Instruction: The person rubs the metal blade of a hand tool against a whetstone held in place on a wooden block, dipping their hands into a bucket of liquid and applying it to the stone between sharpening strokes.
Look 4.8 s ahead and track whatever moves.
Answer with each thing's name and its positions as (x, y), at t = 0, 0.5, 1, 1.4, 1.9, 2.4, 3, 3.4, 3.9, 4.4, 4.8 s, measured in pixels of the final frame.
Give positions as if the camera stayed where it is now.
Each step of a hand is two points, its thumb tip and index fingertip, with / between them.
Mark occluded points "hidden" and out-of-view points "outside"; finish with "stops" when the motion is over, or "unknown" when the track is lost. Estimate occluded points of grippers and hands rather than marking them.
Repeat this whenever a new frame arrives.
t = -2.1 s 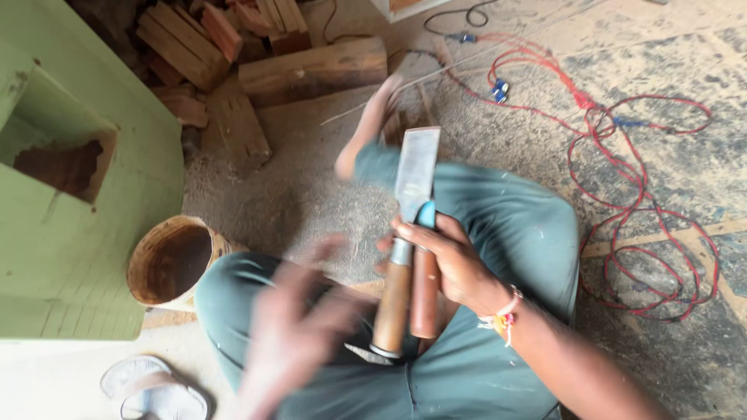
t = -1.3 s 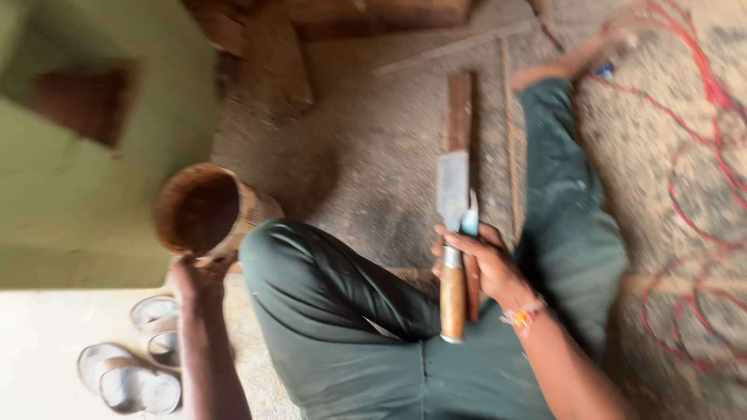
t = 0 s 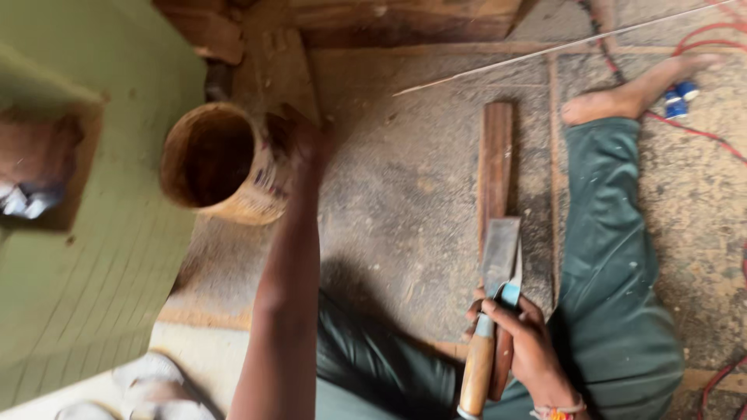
wide chisel with light wooden handle: (486, 318) (476, 316) (472, 298) (399, 277) (398, 266) (478, 257) (461, 267) stops
narrow chisel with blue band and reddish handle: (508, 312) (497, 309) (494, 295) (470, 225) (461, 203) stops
pale wooden holder block with cleats: (284, 82) (311, 98) (380, 206) stops
left hand: (328, 123)/(287, 110) (349, 141)/(302, 119) (426, 274)/(380, 247) (423, 287)/(415, 294) (403, 275)/(410, 281) (239, 150)/(233, 135) (252, 157)/(243, 151) (244, 160)/(235, 155) (240, 162)/(231, 160) (186, 137)/(182, 147) (176, 134)/(182, 139)
right hand: (489, 305)/(478, 292) (477, 305)/(466, 294) (467, 287)/(467, 280) (446, 221)/(461, 217) (435, 203)/(453, 188) (455, 273)/(460, 251) (440, 283)/(444, 260) stops

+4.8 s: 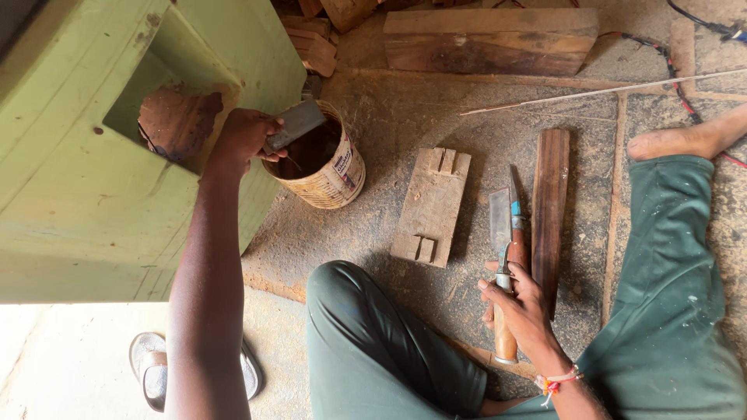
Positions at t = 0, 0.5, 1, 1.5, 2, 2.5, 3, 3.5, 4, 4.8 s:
wide chisel with light wooden handle: (503, 275) (501, 275) (498, 276) (496, 276) (504, 277) (504, 277) (502, 277) (501, 276) (516, 287) (498, 298)
dark grey whetstone: (293, 126) (305, 139) (304, 120) (302, 92) (429, 184) (437, 205) (435, 203) (432, 203) (432, 207) (449, 231)
left hand: (280, 123)/(282, 129) (292, 149)/(292, 135) (306, 151)/(308, 139) (274, 108)/(296, 93) (415, 217)/(428, 194) (440, 242)/(449, 218) (443, 239)/(443, 219) (440, 228)/(422, 215) (456, 254)/(405, 209) (471, 282)/(474, 280)
right hand: (480, 286)/(487, 267) (479, 287)/(486, 267) (477, 289)/(484, 269) (474, 290)/(480, 269) (481, 290)/(488, 267) (481, 289)/(489, 267) (481, 290)/(487, 268) (478, 291)/(484, 267) (510, 314)/(490, 276) (500, 318)/(505, 289)

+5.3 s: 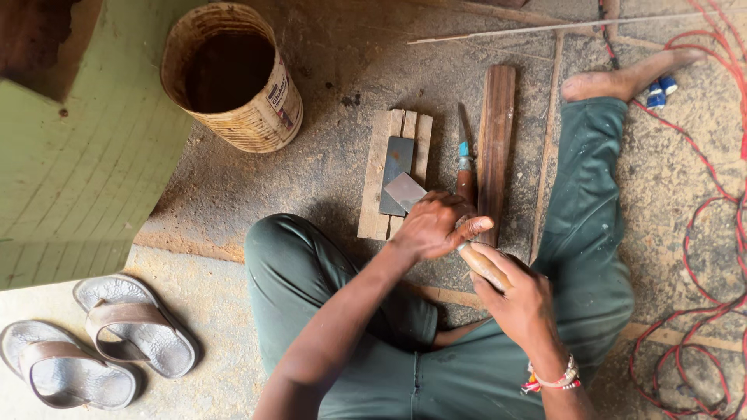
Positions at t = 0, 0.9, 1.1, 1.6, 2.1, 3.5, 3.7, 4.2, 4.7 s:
wide chisel with light wooden handle: (456, 239) (456, 246) (453, 237) (452, 252) (453, 251) (460, 222) (456, 236) (454, 255) (456, 268)
left hand: (487, 227)/(469, 222) (485, 238)/(469, 204) (472, 232)/(447, 217) (464, 252)/(439, 224) (465, 244)/(440, 232) (484, 214)/(448, 199) (470, 225)/(434, 215) (455, 286)/(456, 234) (445, 250)/(437, 248)
right hand: (472, 277)/(478, 247) (476, 276)/(475, 255) (473, 266)/(475, 247) (475, 279)/(478, 257) (478, 275)/(479, 256) (483, 252)/(483, 228) (478, 264)/(478, 243) (482, 281)/(486, 261) (484, 294)/(486, 271)

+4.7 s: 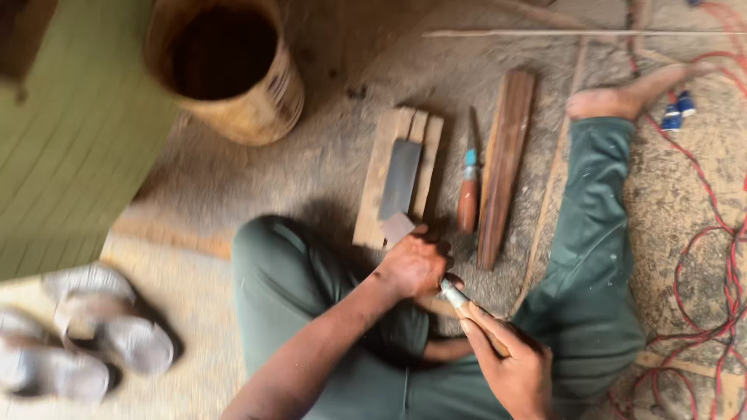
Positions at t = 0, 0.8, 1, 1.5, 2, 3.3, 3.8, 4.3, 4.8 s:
wide chisel with light wooden handle: (446, 286) (474, 193) (443, 281) (447, 271) (452, 246) (468, 231) (457, 248) (446, 269) (445, 281)
left hand: (436, 263)/(429, 260) (469, 192)/(492, 162) (437, 270)/(456, 237) (439, 253)/(457, 215) (449, 241)/(454, 209) (457, 220)/(446, 218) (445, 244)/(432, 231) (435, 258)/(462, 231) (435, 278)/(452, 249)
right hand: (472, 321)/(476, 298) (498, 221)/(501, 201) (467, 318)/(470, 296) (471, 309)/(474, 288) (476, 290)/(477, 265) (494, 265)/(499, 243) (480, 288)/(484, 265) (468, 305)/(473, 284) (470, 317)/(477, 295)

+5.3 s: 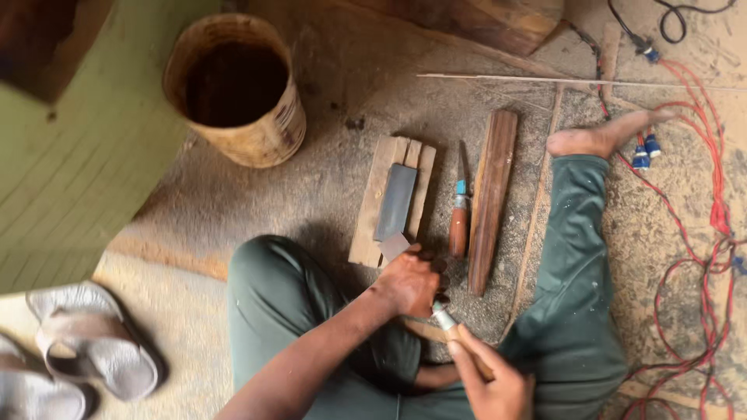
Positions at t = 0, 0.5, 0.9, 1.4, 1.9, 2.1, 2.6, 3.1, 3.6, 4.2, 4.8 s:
wide chisel with light wooden handle: (438, 309) (436, 305) (461, 234) (454, 222) (460, 215) (435, 305) (436, 291) (442, 265) (444, 243) (443, 284) (434, 304)
left hand: (426, 278)/(416, 265) (425, 285)/(413, 275) (459, 226)/(452, 215) (452, 206)/(464, 191) (460, 210)/(455, 189) (425, 287)/(423, 269) (430, 275)/(427, 257) (439, 256)/(442, 241) (455, 241)/(462, 209) (437, 270)/(430, 254) (419, 285)/(412, 277)
right hand: (459, 342)/(465, 321) (458, 339)/(463, 318) (484, 267)/(490, 247) (473, 251)/(477, 232) (479, 240)/(487, 221) (454, 337)/(460, 316) (460, 328)/(463, 306) (464, 304)/(468, 282) (466, 276)/(470, 254) (466, 321)/(471, 299) (453, 334)/(461, 314)

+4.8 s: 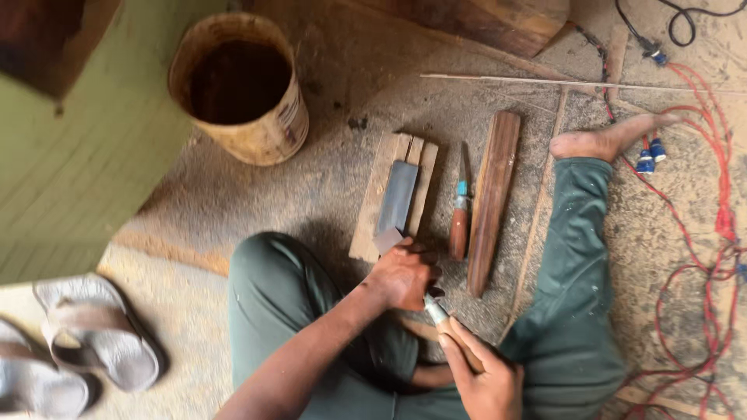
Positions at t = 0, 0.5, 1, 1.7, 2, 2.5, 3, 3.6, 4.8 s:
wide chisel with light wooden handle: (431, 303) (431, 302) (438, 288) (437, 273) (449, 240) (446, 235) (449, 224) (446, 269) (432, 301)
left hand: (417, 284)/(411, 276) (426, 269)/(425, 254) (433, 263)/(431, 252) (431, 272)/(422, 267) (439, 225)/(457, 211) (450, 232)/(456, 216) (447, 216)/(439, 205) (434, 257)/(430, 252) (419, 279)/(417, 274)
right hand: (449, 334)/(457, 314) (452, 331)/(458, 310) (461, 325)/(465, 304) (459, 305)/(467, 286) (470, 274)/(475, 255) (466, 267)/(472, 246) (467, 250)/(471, 232) (465, 302)/(468, 279) (451, 331)/(459, 310)

